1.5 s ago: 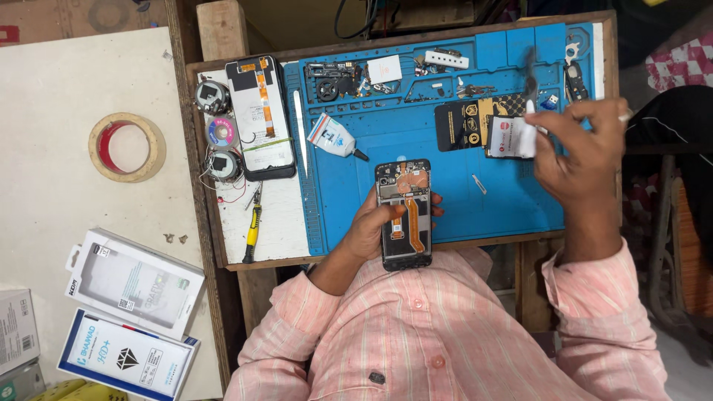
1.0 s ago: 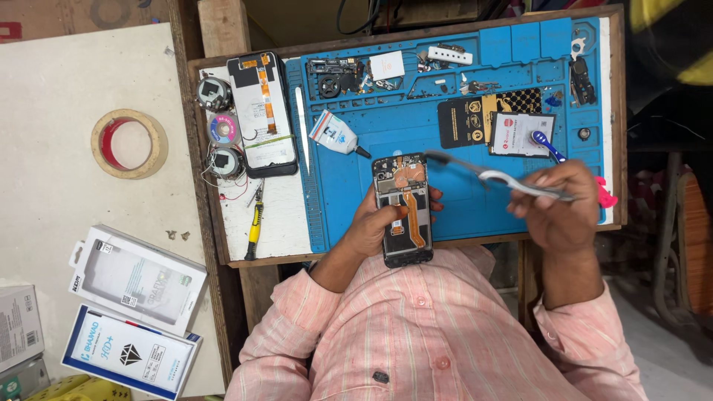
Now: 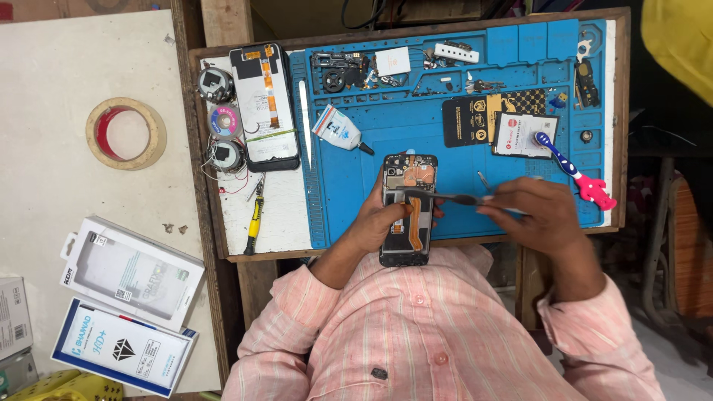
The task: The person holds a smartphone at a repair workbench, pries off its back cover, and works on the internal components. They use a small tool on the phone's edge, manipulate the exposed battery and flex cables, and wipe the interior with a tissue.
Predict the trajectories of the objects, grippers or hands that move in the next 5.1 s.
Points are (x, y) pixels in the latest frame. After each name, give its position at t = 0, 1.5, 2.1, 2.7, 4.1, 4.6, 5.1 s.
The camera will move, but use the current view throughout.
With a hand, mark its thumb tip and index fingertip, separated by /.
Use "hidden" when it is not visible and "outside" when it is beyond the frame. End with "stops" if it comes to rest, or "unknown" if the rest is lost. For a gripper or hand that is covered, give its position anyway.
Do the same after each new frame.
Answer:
opened smartphone with orange flex cables: (408, 211) (403, 183) (401, 178) (403, 181) (408, 176) stops
black and white toothbrush: (468, 200) (506, 119) stops
left hand: (405, 211)/(412, 159) (347, 165)/(409, 146) (355, 174)/(401, 133) (362, 175)/(421, 153) (374, 177)/(397, 135) (371, 169)/(390, 128) (384, 183)/(397, 128)
right hand: (480, 210)/(489, 200) (443, 198)/(457, 179) (391, 242)/(404, 181) (399, 229)/(403, 174) (417, 217)/(407, 173) stops

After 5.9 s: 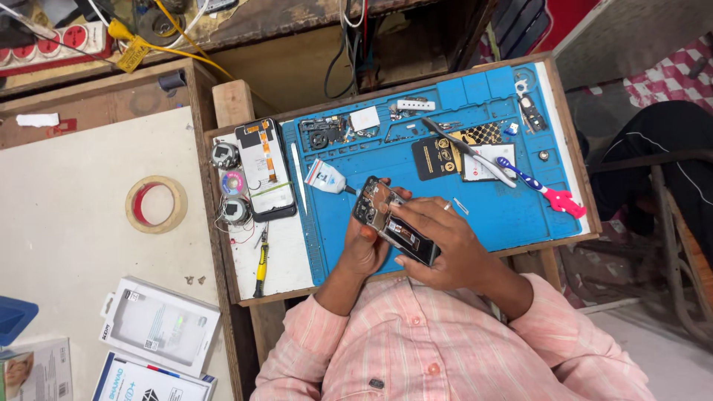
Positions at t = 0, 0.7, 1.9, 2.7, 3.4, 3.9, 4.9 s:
opened smartphone with orange flex cables: (394, 221) (393, 225) (389, 221) (394, 223) (407, 230) (394, 225) (397, 241)
left hand: (361, 234)/(388, 180) (368, 242)/(388, 189) (342, 200)/(387, 174) (347, 200)/(403, 183) (369, 206)/(414, 204) (373, 207)/(409, 183) (397, 243)/(422, 219)
right hand: (403, 261)/(394, 210) (398, 258)/(391, 226) (376, 280)/(379, 218) (395, 248)/(396, 210) (401, 221)/(403, 212) (406, 265)/(412, 266) (414, 288)/(417, 281)

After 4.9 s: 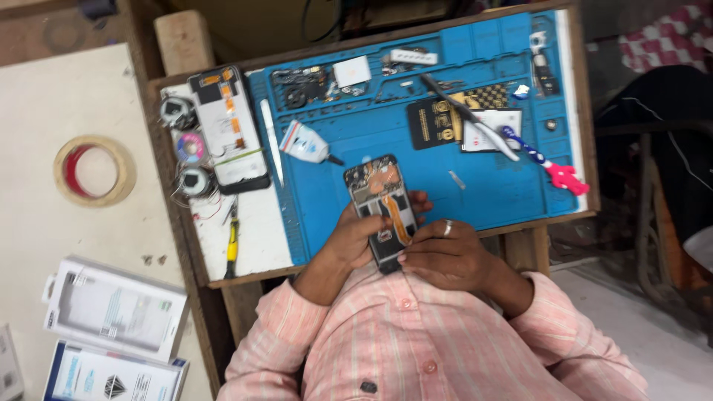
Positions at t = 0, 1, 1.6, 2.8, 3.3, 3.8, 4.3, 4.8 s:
opened smartphone with orange flex cables: (383, 214) (396, 202) (397, 204) (392, 207) (389, 204) (392, 203) (390, 208) (389, 210)
black and white toothbrush: (470, 117) (450, 206) (455, 194) (465, 199) (475, 152) (481, 179) stops
left hand: (384, 217)/(410, 189) (395, 232)/(397, 164) (392, 229)/(394, 165) (385, 236)/(393, 170) (399, 236)/(390, 173) (389, 238)/(387, 173) (389, 240)/(387, 175) (389, 242)/(386, 179)
right hand: (400, 265)/(404, 259) (467, 210)/(447, 200) (455, 207)/(441, 190) (462, 210)/(450, 199) (458, 201)/(448, 180) (394, 270)/(384, 203) (410, 292)/(382, 212) (412, 308)/(378, 225)

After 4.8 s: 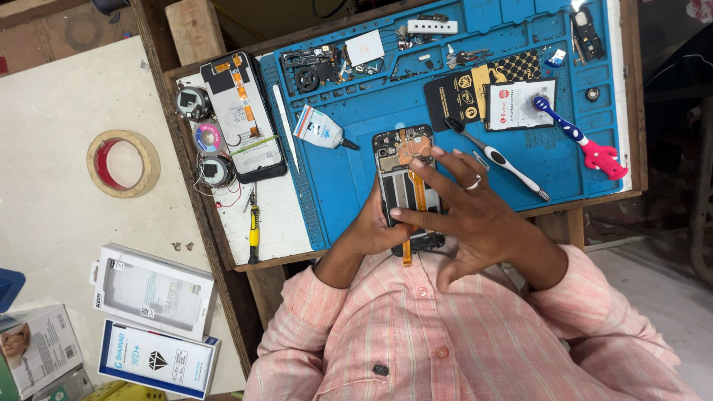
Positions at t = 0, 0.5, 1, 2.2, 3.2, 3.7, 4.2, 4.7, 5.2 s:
opened smartphone with orange flex cables: (410, 190) (412, 196) (417, 215) (409, 200) (411, 199) (409, 180) (400, 169) (412, 173) (413, 172)
left hand: (410, 223)/(407, 159) (412, 230)/(417, 163) (428, 264)/(427, 173) (412, 235)/(404, 156) (411, 233)/(408, 158) (399, 204)/(420, 141) (365, 175)/(424, 140) (372, 179)/(440, 157) (379, 174)/(432, 157)
right hand: (432, 292)/(397, 208) (435, 269)/(414, 180) (528, 171)/(563, 133) (422, 275)/(401, 185) (436, 303)/(398, 212) (473, 185)/(478, 181) (418, 188)/(416, 184) (417, 182)/(410, 164) (411, 190)/(407, 163)

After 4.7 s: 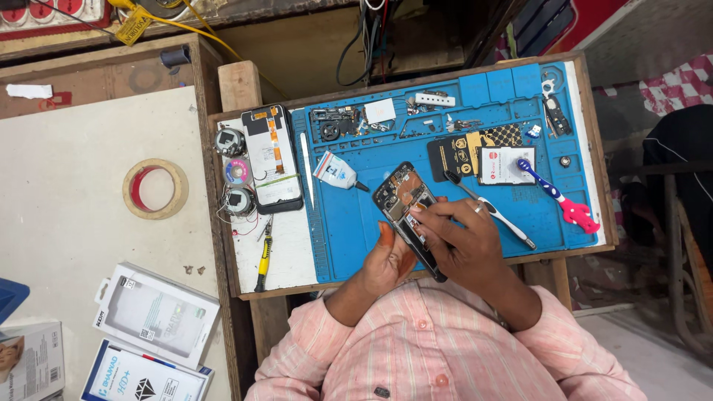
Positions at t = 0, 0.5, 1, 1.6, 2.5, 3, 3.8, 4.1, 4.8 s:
opened smartphone with orange flex cables: (414, 221) (415, 219) (413, 211) (410, 213) (407, 206) (413, 209) (405, 203) (408, 219) (406, 220)
left hand: (379, 222)/(439, 209) (384, 220)/(431, 209) (383, 224)/(428, 206) (383, 226)/(423, 202) (391, 230)/(408, 172) (401, 234)/(408, 167) (392, 226)/(410, 169) (387, 243)/(411, 182) (386, 244)/(410, 184)
right hand: (419, 226)/(415, 210) (414, 233)/(412, 209) (409, 226)/(416, 209) (409, 228)/(409, 212) (399, 242)/(407, 213) (406, 242)/(415, 215) (414, 221)/(411, 207) (413, 237)/(416, 220) (412, 235)/(408, 221)

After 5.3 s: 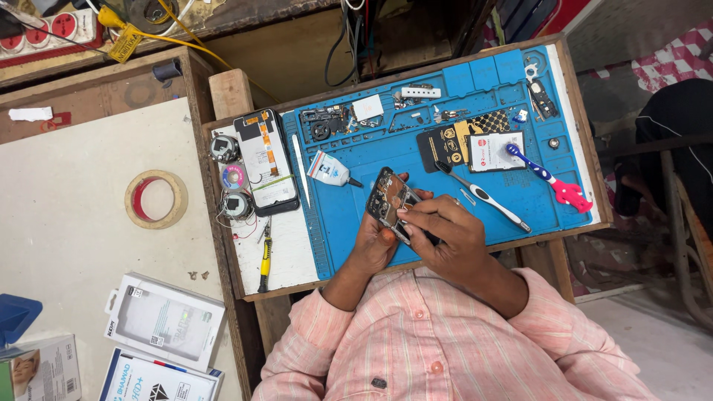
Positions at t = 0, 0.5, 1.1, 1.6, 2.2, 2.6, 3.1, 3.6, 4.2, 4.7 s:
opened smartphone with orange flex cables: (401, 209) (402, 213) (386, 208) (393, 210) (395, 214) (400, 217) (407, 205) (334, 215) (370, 209) (387, 209)
white glue tube with black cap: (331, 170) (331, 170) (331, 170) (331, 170) (331, 170) (331, 170) (331, 170) (327, 166) (408, 165) (413, 189)
left hand: (385, 235)/(404, 177) (392, 238)/(403, 181) (339, 193)/(391, 164) (357, 198)/(393, 172) (369, 203)/(401, 179) (399, 221)/(414, 196) (398, 195)/(419, 176) (321, 212)/(341, 185) (360, 203)/(380, 178) (381, 199)/(404, 176)
right hand: (409, 225)/(403, 212) (398, 247)/(404, 217) (389, 283)/(390, 227) (384, 274)/(388, 211) (382, 278)/(386, 204) (404, 280)/(397, 206) (470, 198)/(476, 161) (364, 189)/(341, 161) (426, 182)/(426, 162) (424, 201)/(419, 174)

